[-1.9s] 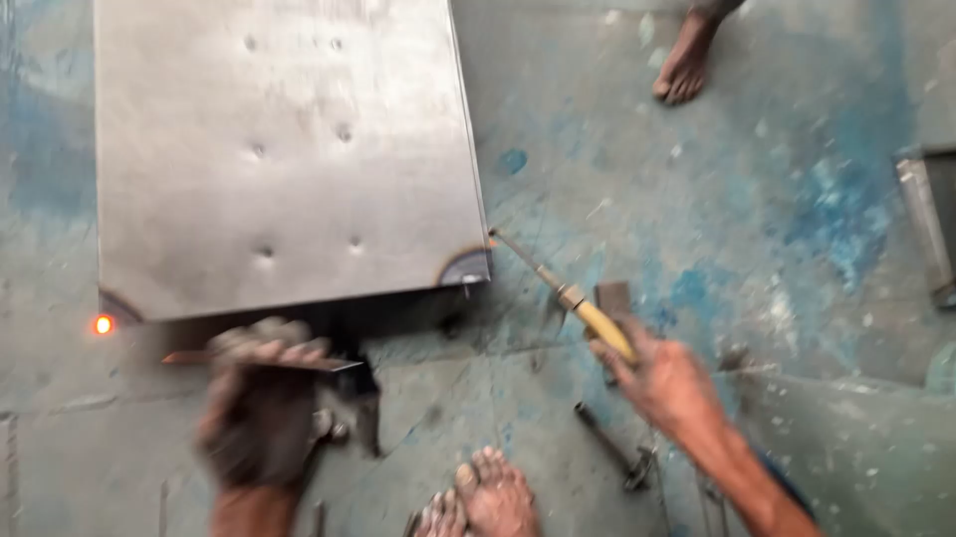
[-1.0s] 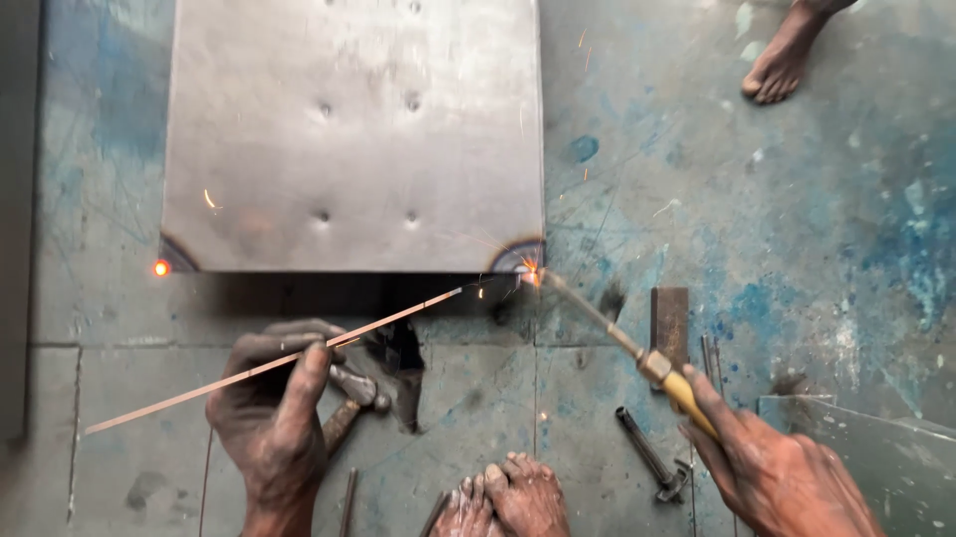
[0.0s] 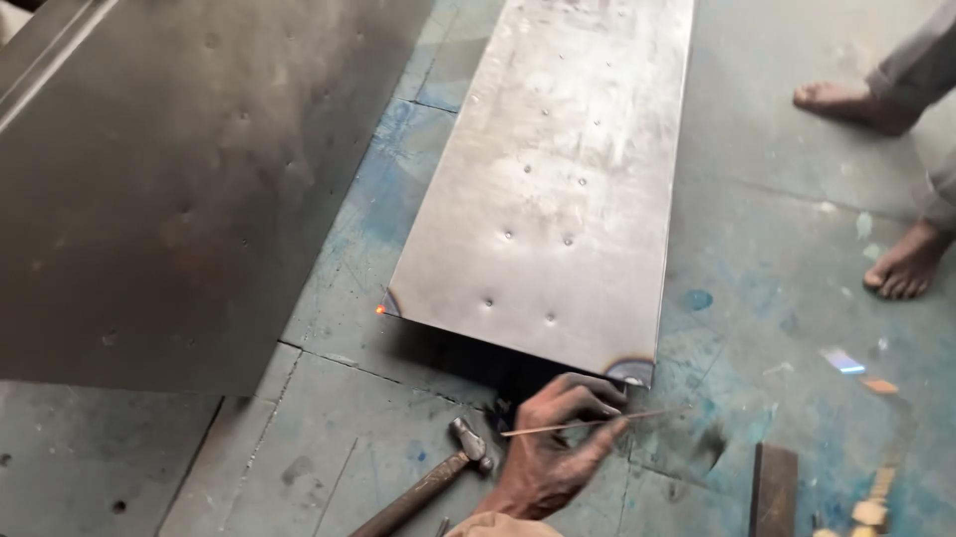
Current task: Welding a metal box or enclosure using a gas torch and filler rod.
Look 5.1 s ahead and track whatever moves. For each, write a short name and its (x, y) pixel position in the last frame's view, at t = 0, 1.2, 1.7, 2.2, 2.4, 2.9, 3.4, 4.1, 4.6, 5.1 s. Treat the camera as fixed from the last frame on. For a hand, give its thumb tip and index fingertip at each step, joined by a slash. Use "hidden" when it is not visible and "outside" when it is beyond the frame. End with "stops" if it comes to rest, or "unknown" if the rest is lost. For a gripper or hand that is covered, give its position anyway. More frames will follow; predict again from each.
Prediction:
brass gas welding torch: (872, 507) outside outside outside outside outside outside outside outside outside
thin copper-coloured filler rod: (595, 422) (562, 437) stops
left hand: (619, 420)/(609, 408) (585, 438)/(582, 421) (582, 442)/(576, 425) (583, 446)/(580, 427) (584, 446)/(580, 426) (581, 446)/(576, 427) (585, 443)/(581, 423) stops
right hand: (799, 491)/(801, 470) outside outside outside outside outside outside outside outside outside

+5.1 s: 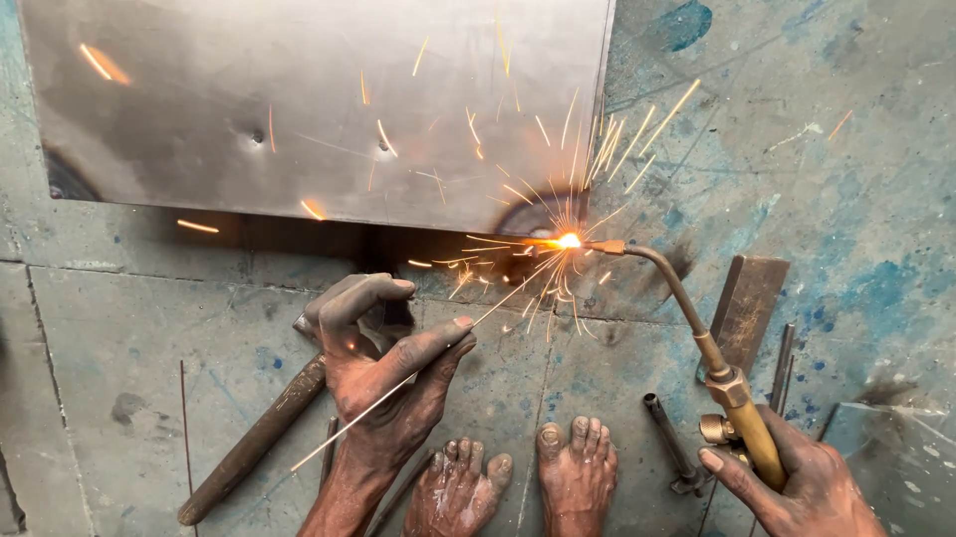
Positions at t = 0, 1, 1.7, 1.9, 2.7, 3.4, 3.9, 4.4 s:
brass gas welding torch: (727, 386) (732, 401) (738, 405) (733, 402) (740, 403) (767, 411) (785, 371) (779, 417)
thin copper-coloured filler rod: (426, 362) (378, 368) (376, 367) (383, 370) (380, 367) (371, 371) (60, 285) (133, 266)
left hand: (482, 352)/(466, 330) (437, 344)/(414, 329) (432, 345)/(405, 330) (436, 347)/(412, 333) (430, 350)/(405, 335) (414, 351)/(393, 338) (268, 436)/(269, 407) (213, 362)/(216, 336)
right hand: (714, 454)/(737, 420) (709, 455)/(743, 438) (710, 455)/(747, 438) (708, 456)/(746, 437) (708, 456)/(750, 440) (725, 451)/(762, 436) (773, 438)/(770, 415) (745, 483)/(790, 450)

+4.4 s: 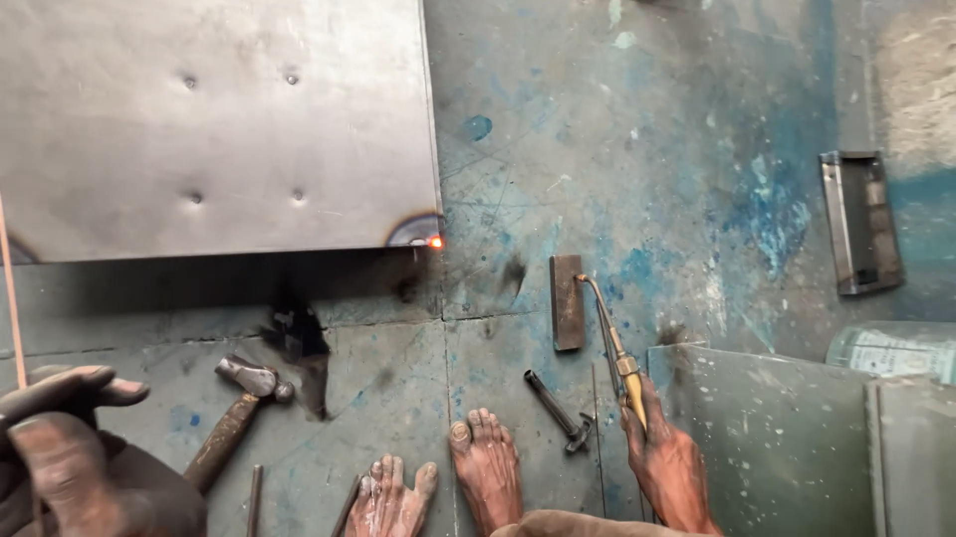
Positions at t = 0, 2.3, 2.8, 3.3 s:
thin copper-coloured filler rod: (18, 351) (98, 488) stops
left hand: (105, 450)/(106, 424) (318, 389)/(304, 369) (177, 413)/(222, 325) (155, 403)/(216, 310)

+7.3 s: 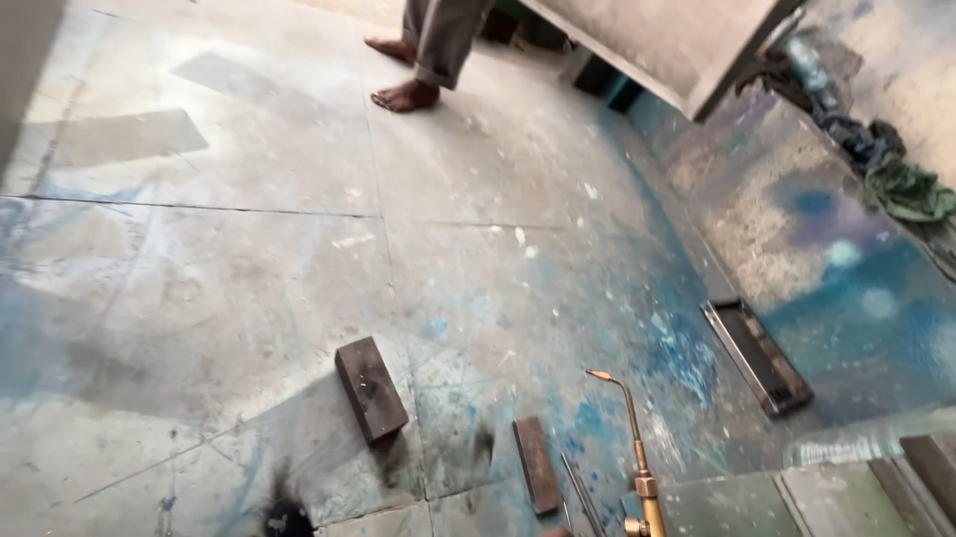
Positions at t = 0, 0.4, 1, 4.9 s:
brass gas welding torch: hidden outside outside (451, 377)

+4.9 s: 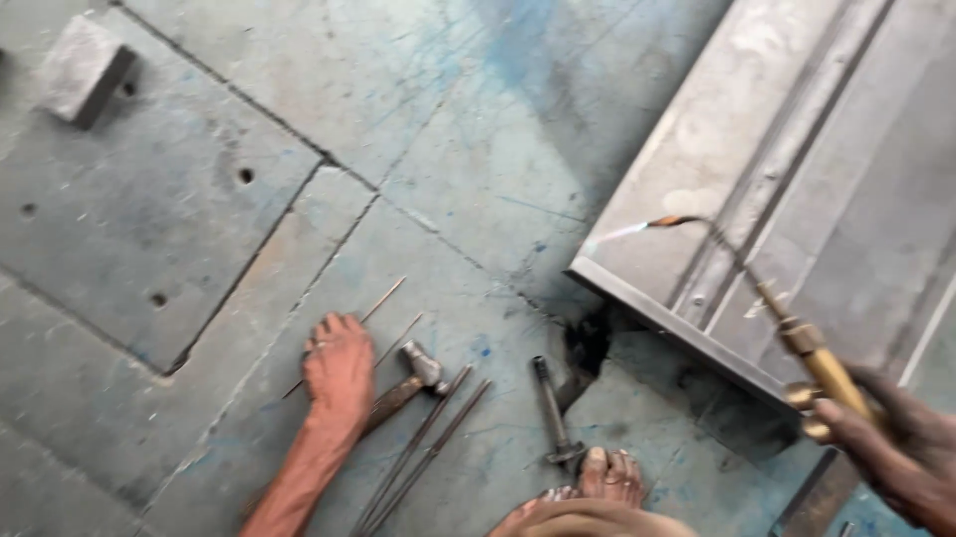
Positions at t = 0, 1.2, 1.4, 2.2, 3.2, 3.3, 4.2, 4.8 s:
brass gas welding torch: (798, 334) (775, 398) (769, 397) (763, 400) (750, 399) stops
thin copper-coloured filler rod: (358, 324) (476, 225) stops
left hand: (352, 343)/(347, 331) (505, 239)/(504, 240) (506, 239)/(501, 239) (510, 238)/(504, 241) (517, 242)/(512, 242) stops
right hand: (836, 400)/(849, 364) (796, 452)/(806, 442) (790, 450)/(801, 441) (787, 452)/(797, 440) (776, 453)/(785, 443) (776, 452)/(783, 441) (781, 461)/(786, 443) (779, 458)/(787, 451)

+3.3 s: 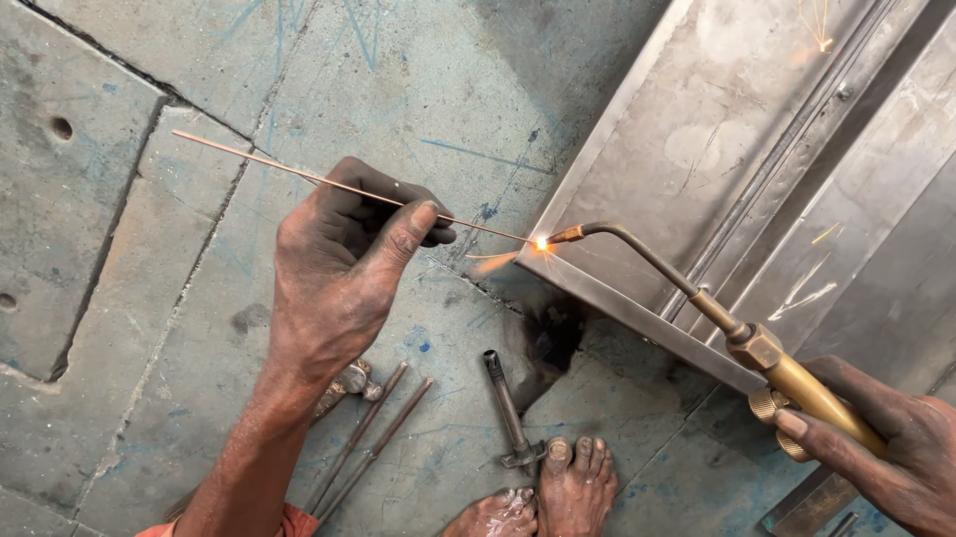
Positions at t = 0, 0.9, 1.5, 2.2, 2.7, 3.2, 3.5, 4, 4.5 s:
left hand: (425, 216)/(419, 211) (428, 223)/(422, 217) (426, 223)/(421, 218) (431, 220)/(426, 215) (429, 222)/(425, 215) (433, 222)/(428, 218) (439, 228)/(431, 222) stops

